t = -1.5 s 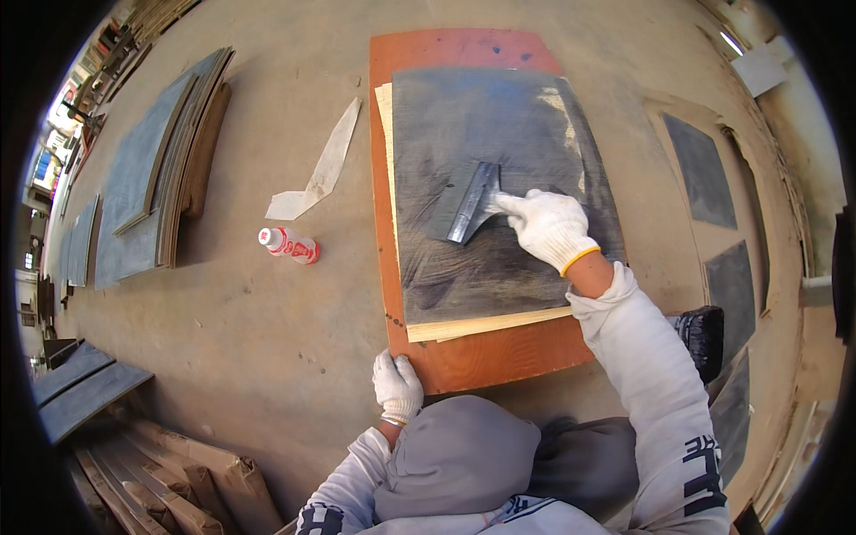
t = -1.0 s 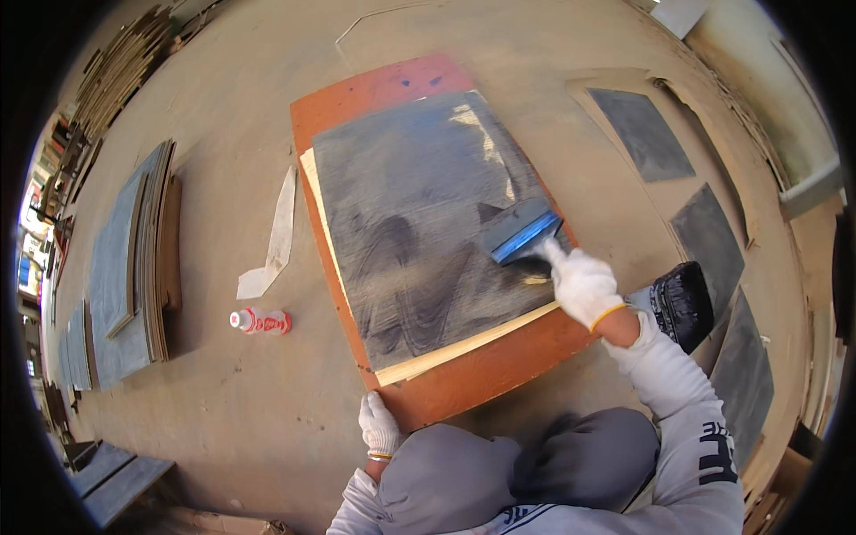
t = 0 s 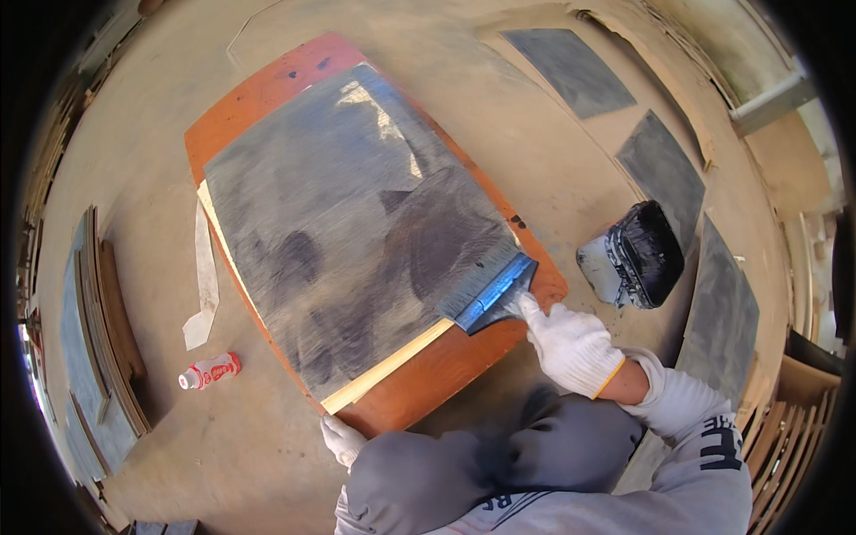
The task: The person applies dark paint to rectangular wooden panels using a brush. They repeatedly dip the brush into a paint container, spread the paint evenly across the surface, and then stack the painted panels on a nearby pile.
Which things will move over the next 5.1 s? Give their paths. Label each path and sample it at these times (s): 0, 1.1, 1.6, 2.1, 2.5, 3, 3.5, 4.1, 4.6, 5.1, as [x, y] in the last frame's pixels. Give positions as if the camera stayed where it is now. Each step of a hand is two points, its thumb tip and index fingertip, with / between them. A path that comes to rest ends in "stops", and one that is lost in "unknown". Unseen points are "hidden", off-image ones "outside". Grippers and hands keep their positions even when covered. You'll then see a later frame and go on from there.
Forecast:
wide blue scraper brush: [495, 293] [375, 107] [371, 107] [336, 129] [363, 102] [372, 92] [392, 81] [372, 150] [377, 156] [438, 234]
left hand: [324, 416]/[322, 414] [332, 414]/[340, 414] [338, 422]/[347, 425] [340, 421]/[348, 425] [341, 421]/[349, 426] [342, 421]/[347, 424] [342, 414]/[349, 417] [331, 415]/[335, 414] [323, 413]/[324, 412] [317, 405]/[318, 402]
right hand: [541, 333]/[532, 294] [398, 115]/[390, 110] [410, 108]/[387, 102] [336, 142]/[334, 132] [337, 85]/[315, 92] [356, 77]/[330, 86] [370, 68]/[349, 80] [353, 149]/[359, 141] [349, 166]/[343, 164] [429, 263]/[411, 250]

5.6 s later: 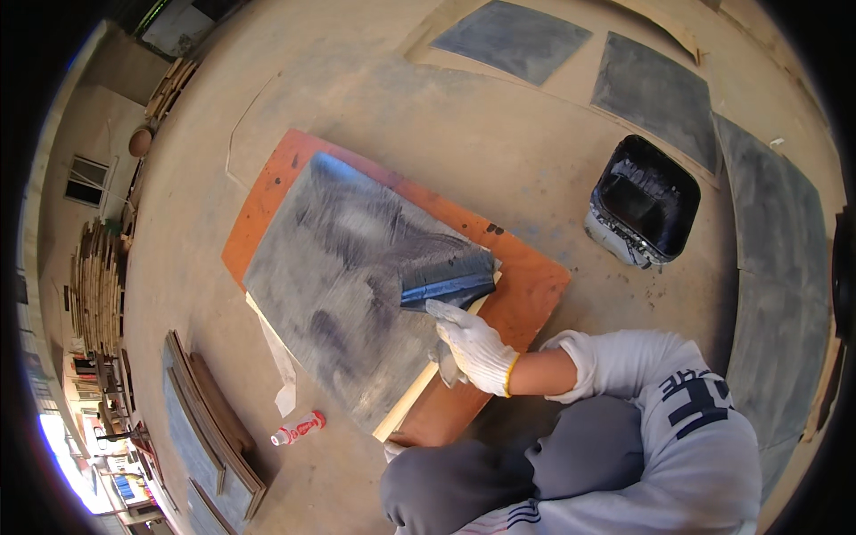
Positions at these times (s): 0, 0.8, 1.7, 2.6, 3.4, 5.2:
wide blue scraper brush: [448, 288] [354, 247] [632, 149] [661, 212] [643, 197] hidden
dark gray painted wooden panel: [358, 281] [358, 281] [358, 281] [354, 276] [354, 314] [275, 529]
left hand: [384, 440]/[391, 439] [397, 435]/[405, 434] [390, 444]/[380, 438] [352, 426]/[357, 426] [373, 459]/[375, 451] outside
right hand: [439, 319]/[427, 306] [363, 276]/[357, 251] [682, 211]/[656, 147] [680, 225]/[678, 218] [653, 196]/[650, 188] [125, 513]/[125, 505]

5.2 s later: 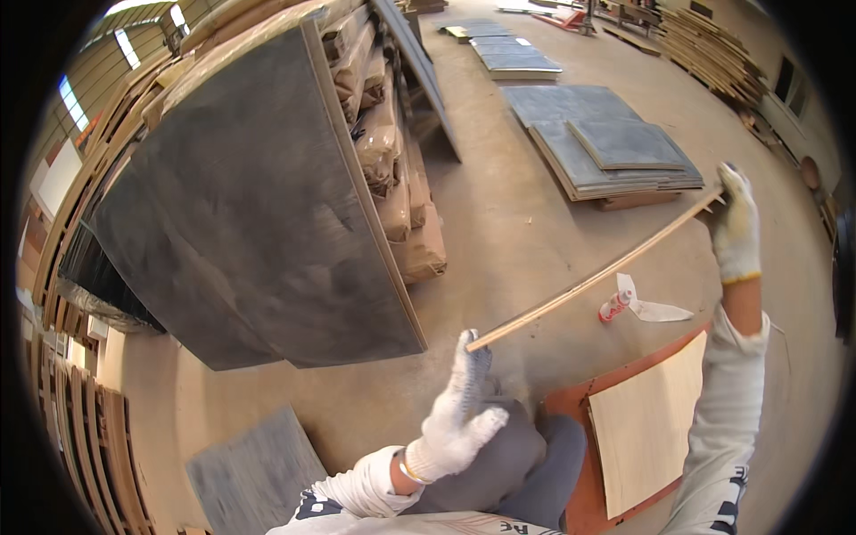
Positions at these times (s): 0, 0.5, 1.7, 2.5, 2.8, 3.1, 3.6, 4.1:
dark gray painted wooden panel: [602, 274] [516, 208] [435, 193] [441, 185] [436, 193] [426, 206] [421, 199] [423, 192]
left hand: [503, 417]/[461, 339] [549, 348]/[501, 289] [489, 279]/[443, 240] [485, 270]/[469, 261] [482, 269]/[463, 268] [472, 271]/[449, 265] [450, 252]/[442, 234] [475, 267]/[459, 247]
right hand: [726, 178]/[721, 172] [503, 67]/[507, 75] [403, 136]/[409, 137] [416, 128]/[412, 125] [410, 129]/[415, 130] [418, 134]/[405, 125] [546, 327]/[545, 315] [623, 437]/[628, 425]

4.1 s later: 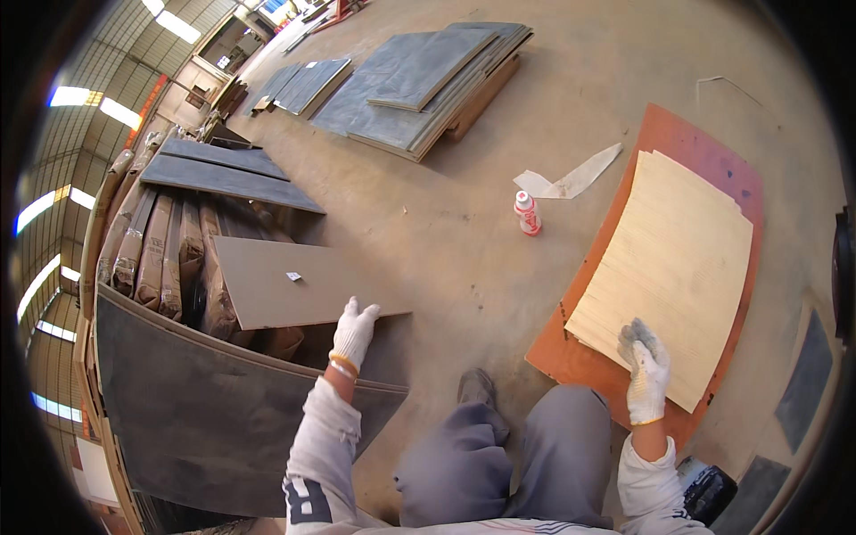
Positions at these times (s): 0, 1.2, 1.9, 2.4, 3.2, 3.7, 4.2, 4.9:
wide blue scraper brush: hidden [711, 502] [701, 513] [703, 505] [699, 516] stops
stack of light plywood panels: [665, 272] [665, 272] [676, 294] [673, 290] [679, 322] [680, 334] [660, 360] [663, 359]
left hand: [371, 306]/[354, 298] [520, 305]/[513, 285] [583, 335]/[579, 286] [618, 286]/[601, 285] [666, 203]/[651, 169] [664, 226]/[641, 186] [574, 301]/[544, 283] [558, 291]/[546, 294]
right hand: [639, 343]/[637, 323] [688, 430]/[695, 413] [675, 525]/[677, 523] [686, 520]/[688, 519] [655, 424]/[658, 428] [667, 439]/[679, 431] [706, 427]/[707, 435] [674, 462]/[676, 471]

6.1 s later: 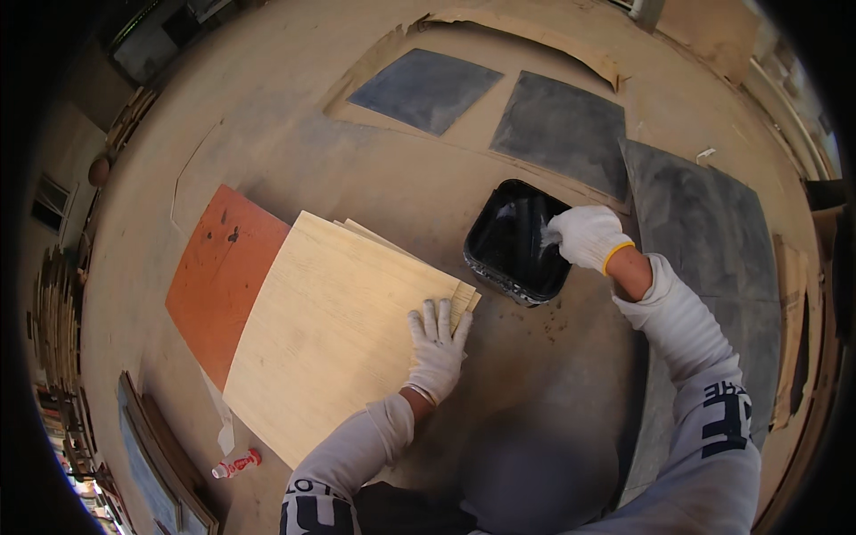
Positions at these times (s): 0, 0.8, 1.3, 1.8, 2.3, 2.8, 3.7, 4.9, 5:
wide blue scraper brush: [538, 230] [543, 228] [533, 210] [561, 215] [441, 250] [385, 326] [311, 389] [294, 280] [300, 268]
left hand: [465, 353]/[465, 311] [442, 373]/[443, 338] [352, 414]/[335, 393] [305, 457]/[282, 451] [319, 466]/[301, 459] [330, 473]/[311, 464] [324, 479]/[310, 468] [320, 474]/[303, 460] [324, 469]/[308, 455]
right hand: [569, 237]/[565, 237] [583, 248]/[571, 239] [585, 236]/[568, 221] [606, 227]/[600, 210] [488, 272]/[481, 244] [437, 331]/[410, 316] [350, 379]/[327, 378] [316, 279]/[316, 271] [316, 262]/[320, 256]

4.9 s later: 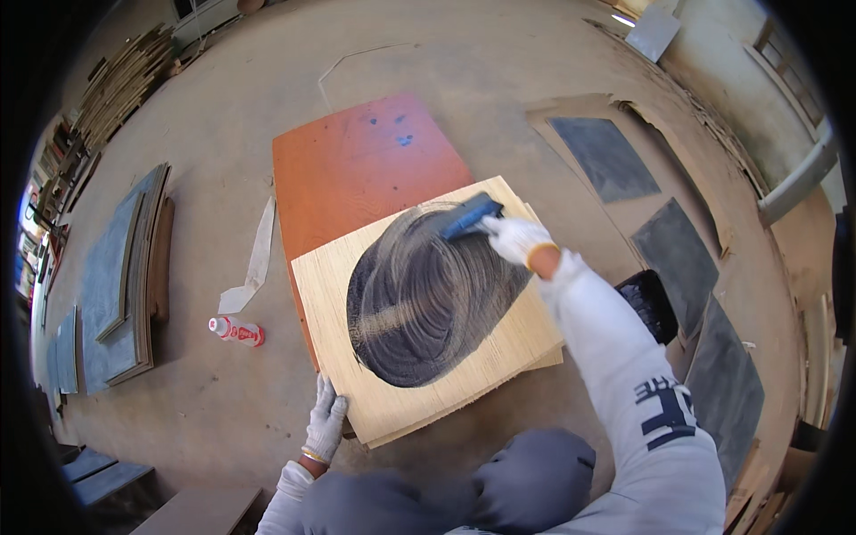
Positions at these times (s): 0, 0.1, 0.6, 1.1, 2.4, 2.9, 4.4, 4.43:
wide blue scraper brush: [472, 218] [479, 213] [523, 360] [424, 378] [378, 248] [352, 245] [363, 314] [370, 298]
left hand: [344, 399]/[330, 374] [350, 396]/[336, 372] [346, 399]/[331, 375] [350, 392]/[337, 371] [368, 401]/[349, 381] [374, 397]/[356, 378] [356, 428]/[353, 403] [358, 427]/[354, 401]
right hand: [493, 233]/[489, 226] [499, 221]/[497, 217] [554, 390]/[544, 361] [470, 395]/[447, 375] [399, 256]/[403, 249] [361, 262]/[370, 256] [399, 325]/[389, 314] [398, 309]/[389, 298]

